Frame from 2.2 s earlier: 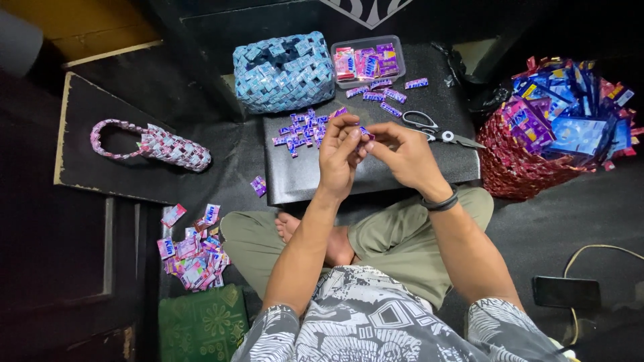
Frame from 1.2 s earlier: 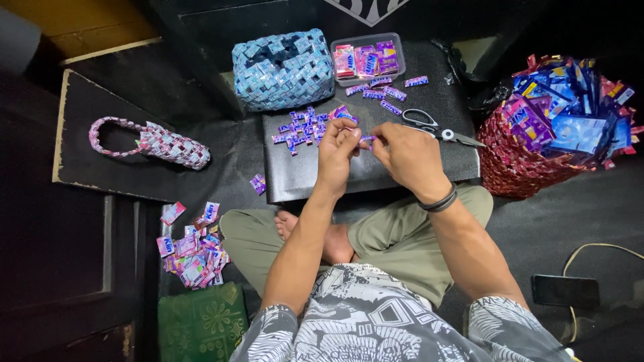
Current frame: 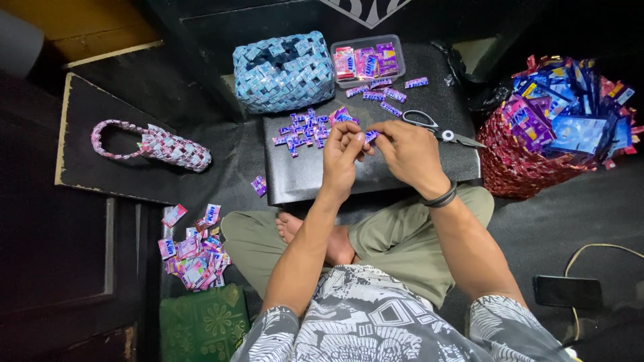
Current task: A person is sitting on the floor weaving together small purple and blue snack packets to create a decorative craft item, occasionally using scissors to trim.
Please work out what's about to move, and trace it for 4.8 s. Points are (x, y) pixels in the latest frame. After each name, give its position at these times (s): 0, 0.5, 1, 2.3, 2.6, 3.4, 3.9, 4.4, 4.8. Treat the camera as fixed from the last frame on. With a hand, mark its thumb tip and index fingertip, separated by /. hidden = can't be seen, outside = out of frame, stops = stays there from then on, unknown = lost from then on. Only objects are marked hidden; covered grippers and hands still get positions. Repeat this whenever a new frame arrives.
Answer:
folded purple wrapper strip: (369, 138) (366, 138) (370, 139) (364, 142) (363, 142) (364, 139) (361, 134) stops
left hand: (361, 134)/(358, 130) (354, 129)/(352, 126) (354, 131)/(345, 130) (360, 148)/(351, 148) (360, 150)/(352, 152) (358, 137)/(350, 131) (358, 139)/(358, 131) (351, 131)/(356, 122) (354, 133)/(355, 123)
right hand: (377, 134)/(371, 129) (377, 134)/(374, 125) (384, 132)/(385, 123) (368, 147)/(376, 144) (367, 148)/(378, 143) (370, 137)/(374, 132) (368, 133)/(370, 126) (364, 128)/(365, 123) (370, 124)/(368, 122)

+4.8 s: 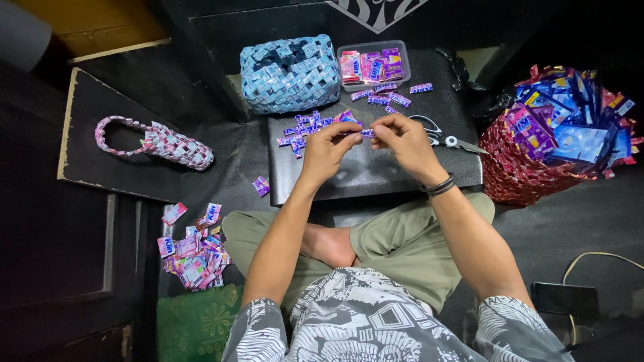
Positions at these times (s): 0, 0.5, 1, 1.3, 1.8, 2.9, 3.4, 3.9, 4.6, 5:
folded purple wrapper strip: (366, 133) (361, 136) (366, 140) (367, 141) (373, 148) (366, 147) stops
left hand: (359, 136)/(361, 127) (361, 144)/(359, 123) (365, 145)/(362, 125) (361, 139)/(363, 129) (368, 152)/(369, 146) (363, 150)/(353, 151) (359, 149)/(359, 144) (362, 145)/(366, 144) (354, 144)/(355, 146) (361, 146)/(363, 146)
right hand: (376, 127)/(374, 126) (370, 137)/(368, 132) (370, 139)/(367, 135) (370, 135)/(369, 130) (377, 144)/(376, 140) (372, 146)/(380, 146) (373, 144)/(377, 140) (370, 139)/(370, 132) (371, 133)/(376, 138) (367, 137)/(372, 143)

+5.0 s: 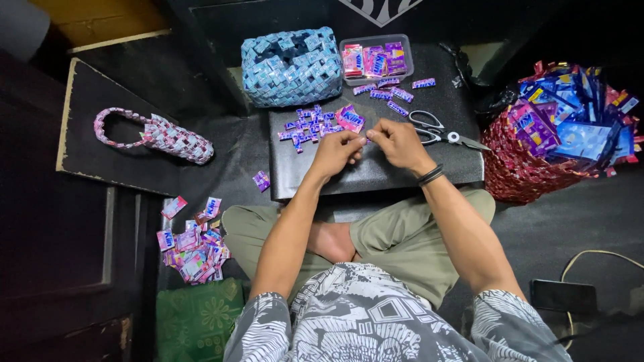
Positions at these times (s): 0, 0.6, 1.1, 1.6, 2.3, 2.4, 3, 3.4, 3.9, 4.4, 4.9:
black and white handled scissors: (446, 136) (446, 136) (446, 136) (446, 136) (446, 136) (446, 136) (446, 136) (438, 122) (437, 125) (397, 133) (402, 122)
left hand: (363, 140)/(365, 140) (362, 141)/(362, 140) (356, 140)/(357, 141) (358, 138)/(360, 135) (351, 136)/(352, 135) (351, 136)/(353, 135) (365, 153)/(370, 148) (359, 150)/(368, 148) (366, 152)/(367, 148) stops
right hand: (370, 132)/(374, 137) (367, 140)/(365, 140) (373, 135)/(376, 140) (368, 130)/(369, 138) (369, 129)/(368, 135) (370, 128)/(370, 134) (378, 134)/(384, 135) (435, 136)/(435, 116) (433, 140)/(440, 122) (396, 148)/(403, 146) (400, 138)/(409, 139)

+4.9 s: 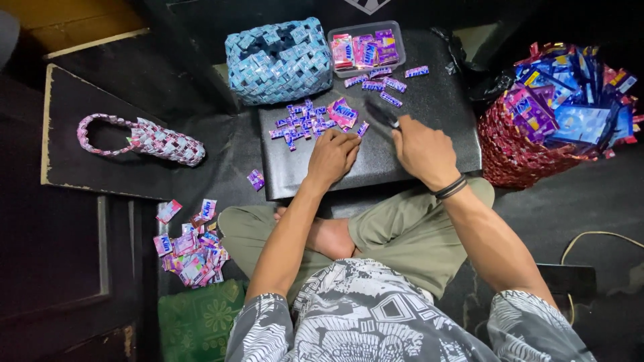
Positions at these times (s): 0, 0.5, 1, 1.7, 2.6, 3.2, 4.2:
folded purple wrapper strip: (362, 129) (361, 132) (361, 132) (369, 138) (364, 140) (362, 148) (362, 148)
black and white handled scissors: (395, 125) (389, 131) (387, 128) (402, 116) (401, 135) (390, 145) (385, 143)
left hand: (358, 146)/(360, 143) (358, 147)/(360, 144) (358, 147)/(360, 144) (362, 146)/(363, 139) (361, 152)/(361, 139) (365, 155)/(362, 155) (363, 156)/(358, 158)
right hand: (394, 132)/(404, 132) (391, 138)/(398, 136) (390, 134)/(397, 132) (403, 125)/(410, 118) (405, 143)/(411, 135) (397, 154)/(399, 146) (390, 151)/(394, 148)

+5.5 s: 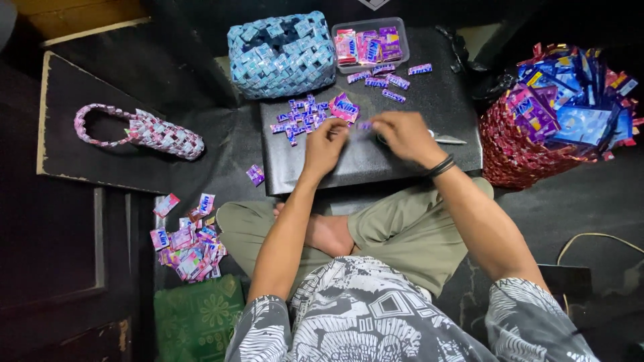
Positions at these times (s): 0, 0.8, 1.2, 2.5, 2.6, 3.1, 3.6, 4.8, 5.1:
folded purple wrapper strip: (364, 125) (370, 88) stops
pink and purple Klin packet: (345, 108) (343, 107) (348, 107) (351, 117) (348, 119) (355, 119) (345, 124) stops
left hand: (347, 132)/(347, 125) (316, 127)/(316, 124) (320, 126)/(320, 122) (345, 120)/(342, 113) (346, 123)/(344, 117) (345, 124)/(343, 118) (334, 127)/(335, 119) (340, 124)/(333, 112) (345, 127)/(336, 112)
right hand: (373, 124)/(371, 122) (344, 115)/(356, 102) (349, 113)/(358, 108) (363, 115)/(360, 118) (356, 119)/(354, 122) (361, 116)/(358, 128) (356, 124)/(353, 132) (347, 125)/(347, 122) (348, 124)/(350, 123)

